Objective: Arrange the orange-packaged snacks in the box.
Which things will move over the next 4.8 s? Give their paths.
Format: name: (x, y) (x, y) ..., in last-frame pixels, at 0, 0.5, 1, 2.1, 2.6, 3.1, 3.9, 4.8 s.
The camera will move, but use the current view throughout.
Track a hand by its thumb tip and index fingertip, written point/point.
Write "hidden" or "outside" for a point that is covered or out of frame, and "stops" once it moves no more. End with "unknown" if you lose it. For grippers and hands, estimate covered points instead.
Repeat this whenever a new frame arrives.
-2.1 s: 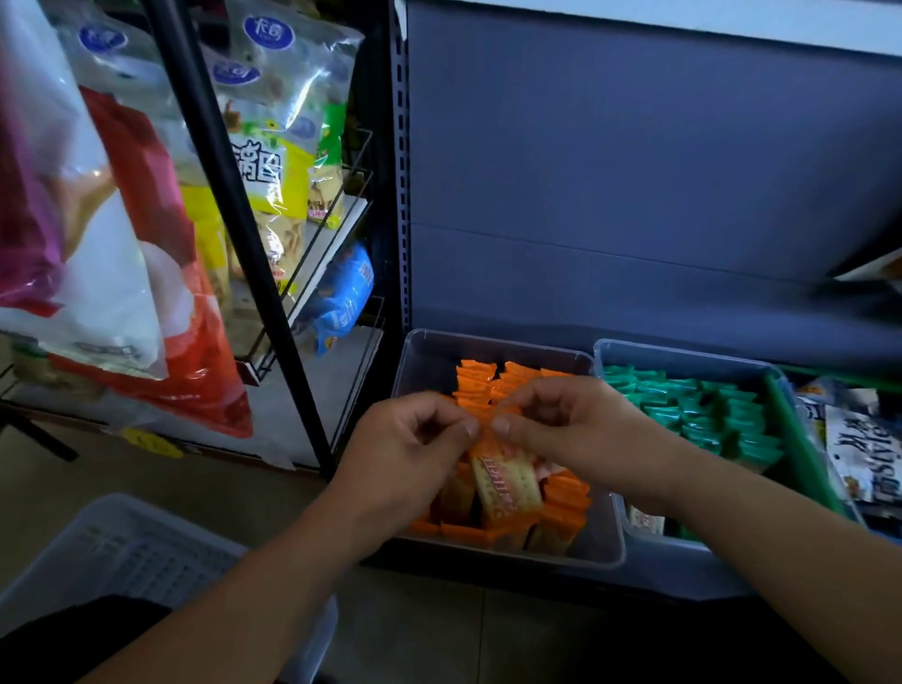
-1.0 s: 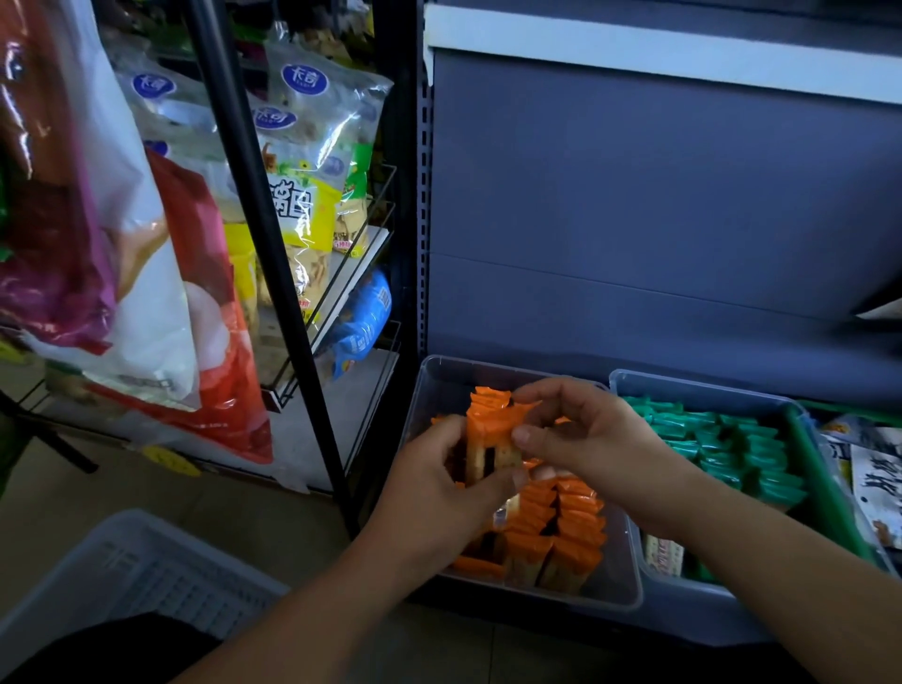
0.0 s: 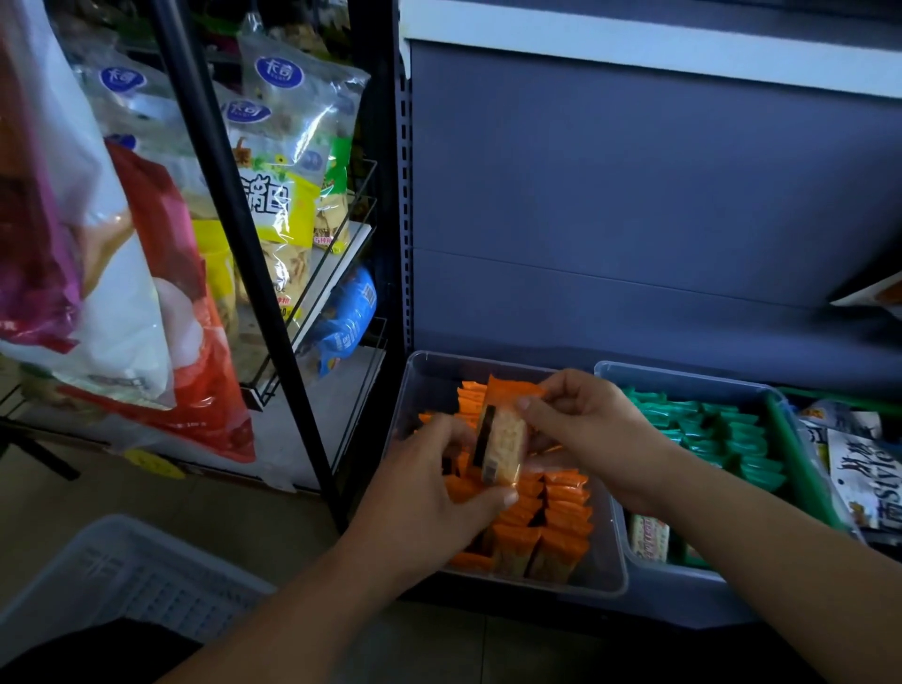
orange snack packet: (503, 437) (478, 468) (454, 501) hidden hidden hidden hidden hidden
orange snack packet: hidden hidden hidden (478, 504) (491, 487) (514, 447) (481, 455) (488, 443)
left hand: (515, 490)/(487, 442) (461, 481)/(473, 460) (427, 515)/(441, 468) (470, 483)/(477, 460) (470, 441)/(479, 440) (516, 504)/(503, 426) (491, 477)/(497, 444) (510, 497)/(481, 445)
right hand: (518, 403)/(526, 406) (484, 450)/(480, 446) (450, 525)/(455, 553) (479, 463)/(483, 461) (493, 448)/(492, 437) (530, 398)/(523, 406) (502, 430)/(488, 407) (498, 419)/(520, 419)

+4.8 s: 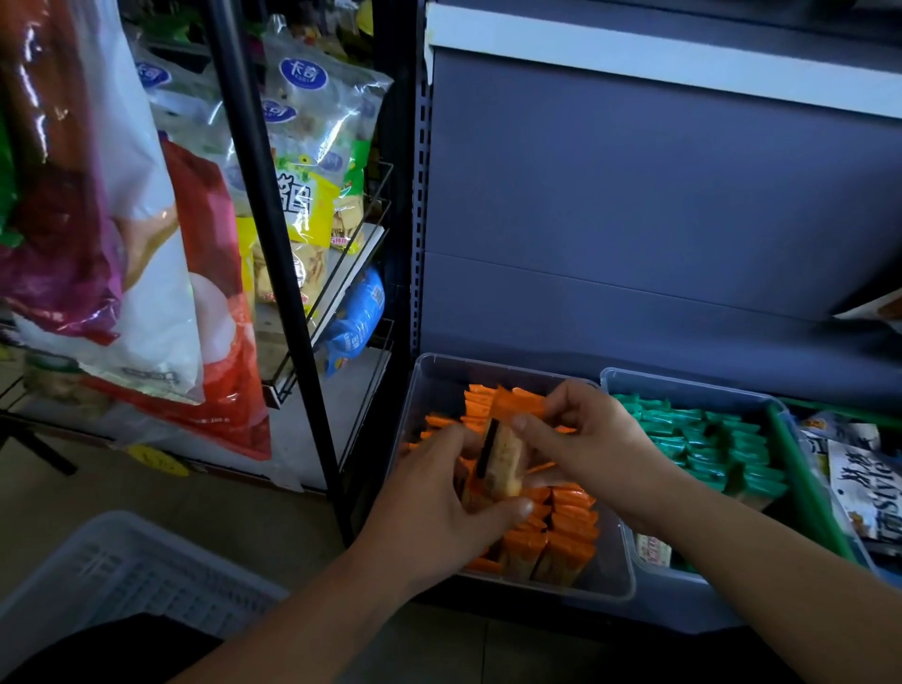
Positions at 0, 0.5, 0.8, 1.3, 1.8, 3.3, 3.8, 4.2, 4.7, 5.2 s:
orange snack packet: (506, 446) (488, 473) (471, 491) (475, 487) (484, 486) (472, 501) hidden hidden hidden hidden
orange snack packet: hidden hidden hidden hidden hidden (427, 484) (425, 490) (445, 488) (501, 473) (522, 418)
left hand: (527, 500)/(497, 448) (456, 484)/(471, 455) (428, 490)/(440, 460) (441, 503)/(448, 473) (446, 503)/(446, 471) (430, 473)/(431, 467) (427, 480)/(425, 467) (447, 475)/(447, 447) (476, 421)/(486, 404) (504, 461)/(507, 420)
right hand: (514, 423)/(536, 423) (503, 449)/(504, 435) (476, 482)/(482, 471) (490, 466)/(488, 456) (495, 476)/(486, 462) (474, 438)/(471, 462) (449, 481)/(456, 523) (465, 459)/(457, 459) (505, 416)/(498, 420) (537, 386)/(531, 393)

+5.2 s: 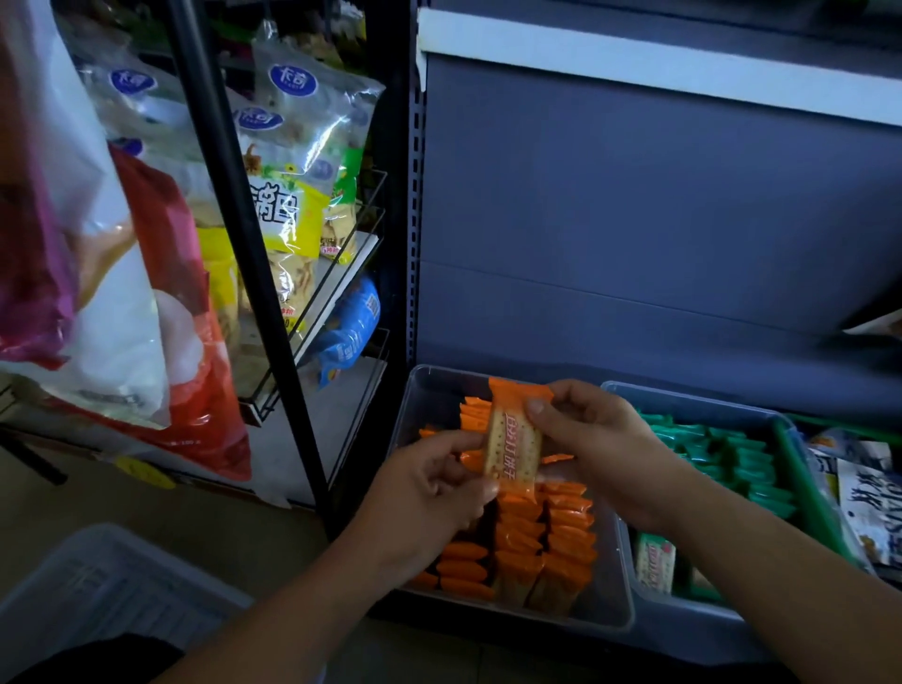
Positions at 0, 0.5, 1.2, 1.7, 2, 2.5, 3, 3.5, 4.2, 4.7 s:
orange snack packet: (514, 439) (479, 463) (502, 491) (506, 460) (475, 470) (471, 493) (468, 489) (463, 498) hidden hidden
orange snack packet: hidden hidden hidden hidden hidden hidden hidden hidden (482, 487) (505, 462)
left hand: (494, 484)/(498, 441) (516, 498)/(475, 476) (466, 443)/(474, 464) (500, 513)/(490, 445) (494, 501)/(478, 473) (424, 491)/(432, 452) (430, 489)/(437, 458) (429, 490)/(437, 464) (487, 505)/(486, 427) (484, 457)/(498, 455)
right hand: (530, 405)/(524, 412) (485, 451)/(494, 444) (501, 465)/(491, 440) (507, 434)/(520, 428) (477, 468)/(495, 455) (468, 486)/(477, 476) (480, 464)/(477, 463) (466, 490)/(465, 476) (493, 449)/(492, 464) (517, 448)/(497, 429)

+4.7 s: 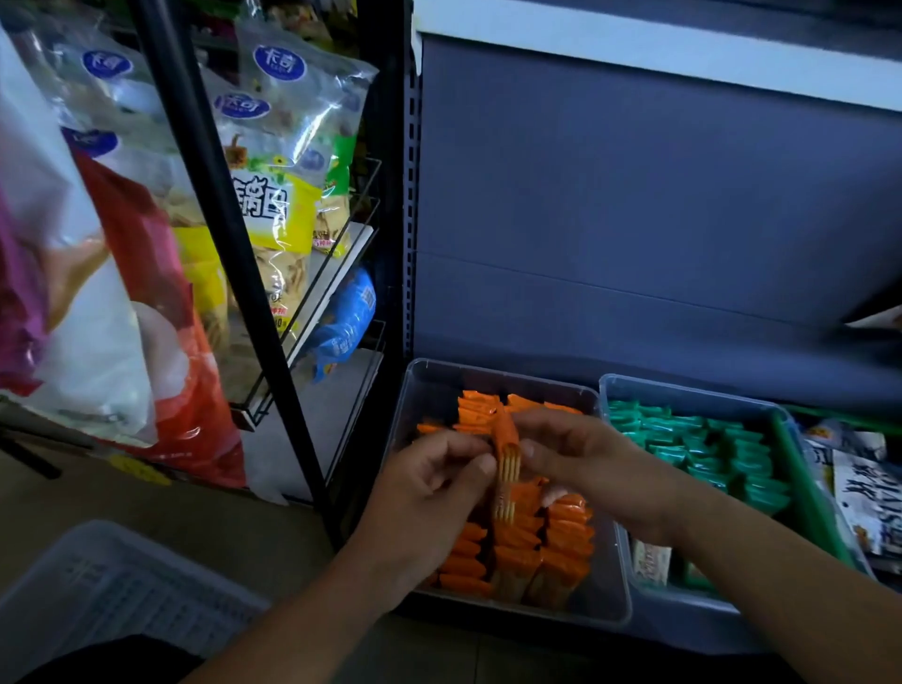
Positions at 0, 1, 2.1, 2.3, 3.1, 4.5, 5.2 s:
orange snack packet: (506, 465) (528, 455) outside outside hidden hidden hidden
orange snack packet: hidden hidden hidden hidden hidden (536, 433) (587, 406)
left hand: (485, 461)/(498, 459) (494, 470)/(504, 471) outside outside (380, 587)/(380, 569) (531, 395)/(538, 390) (590, 465)/(587, 413)
right hand: (518, 450)/(497, 431) (542, 429)/(533, 420) (252, 650)/(285, 652) outside (424, 536)/(432, 550) (548, 402)/(539, 403) (612, 361)/(592, 373)

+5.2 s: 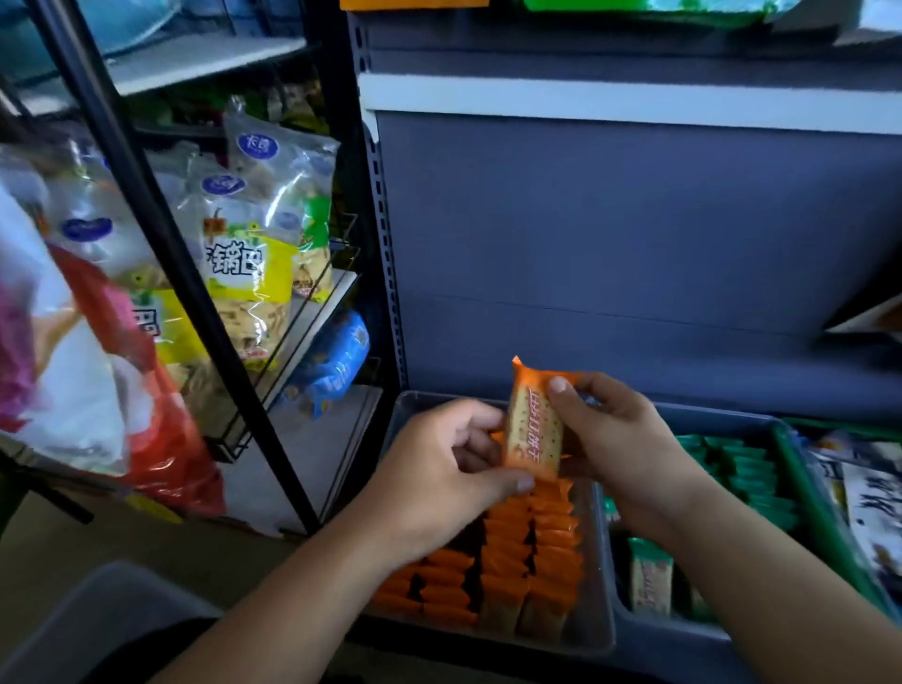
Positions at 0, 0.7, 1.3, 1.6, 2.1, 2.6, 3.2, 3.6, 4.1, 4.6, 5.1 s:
orange snack packet: (534, 424) (534, 423) (550, 423) (537, 432) (473, 465) (461, 487) hidden hidden hidden hidden hidden
orange snack packet: hidden hidden hidden hidden hidden hidden (472, 494) (465, 458) (478, 464) (504, 416) (493, 433)
left hand: (531, 481)/(525, 430) (547, 438)/(545, 424) (547, 470)/(543, 435) (544, 469)/(525, 429) (469, 473)/(473, 446) (416, 481)/(421, 471) (474, 489)/(475, 464) (458, 444)/(457, 443) (451, 413)/(453, 411) (494, 447)/(487, 422) (494, 438)/(488, 426)
right hand: (552, 381)/(538, 393) (551, 415)/(533, 404) (562, 401)/(554, 408) (538, 410)/(553, 410) (487, 442)/(484, 428) (444, 534)/(460, 535) (495, 458)/(513, 486) (478, 456)/(477, 434) (482, 424)/(473, 427) (525, 388)/(524, 388) (506, 418)/(492, 397)

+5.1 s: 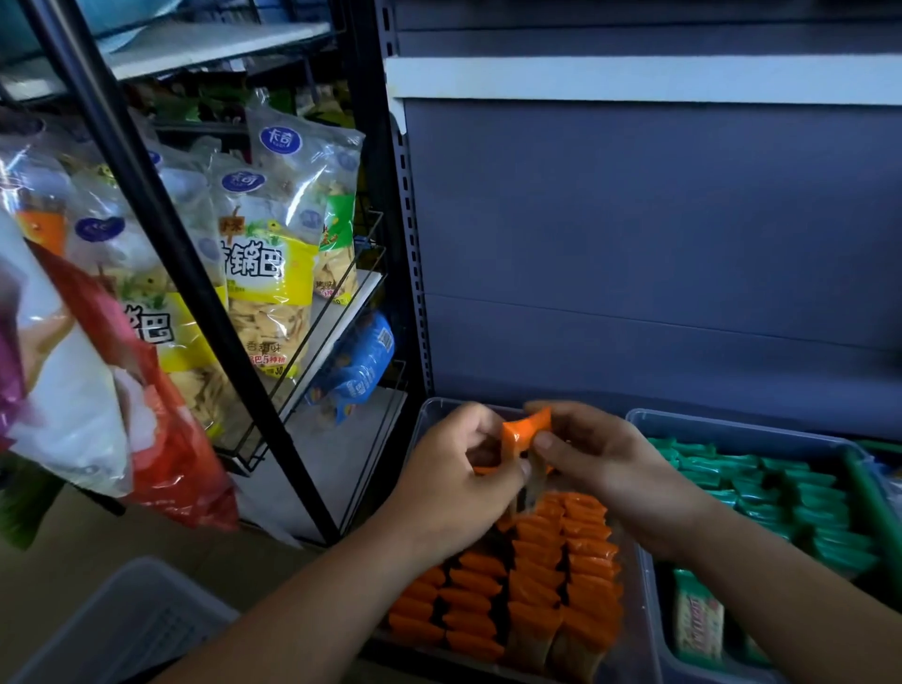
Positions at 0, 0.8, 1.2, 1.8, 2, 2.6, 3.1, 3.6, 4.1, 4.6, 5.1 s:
orange snack packet: (526, 454) (548, 444) (569, 493) (494, 501) (488, 503) (484, 494) hidden hidden hidden hidden hidden
orange snack packet: hidden hidden hidden hidden hidden hidden (497, 495) (541, 505) (587, 454) (563, 453) (548, 467)
left hand: (528, 462)/(521, 448) (542, 504)/(530, 443) (562, 566)/(552, 497) (480, 502)/(498, 499) (443, 499)/(460, 478) (468, 474)/(468, 459) (494, 487)/(504, 469) (522, 468)/(528, 466) (576, 495)/(568, 450) (582, 485)/(545, 448) (553, 447)/(539, 446)
right hand: (541, 439)/(526, 414) (560, 416)/(553, 423) (573, 458)/(592, 464) (510, 472)/(497, 459) (498, 484)/(500, 492) (519, 474)/(540, 499) (543, 478)/(537, 471) (532, 474)/(528, 458) (605, 407)/(598, 416) (578, 423)/(578, 420) (560, 451)/(551, 437)

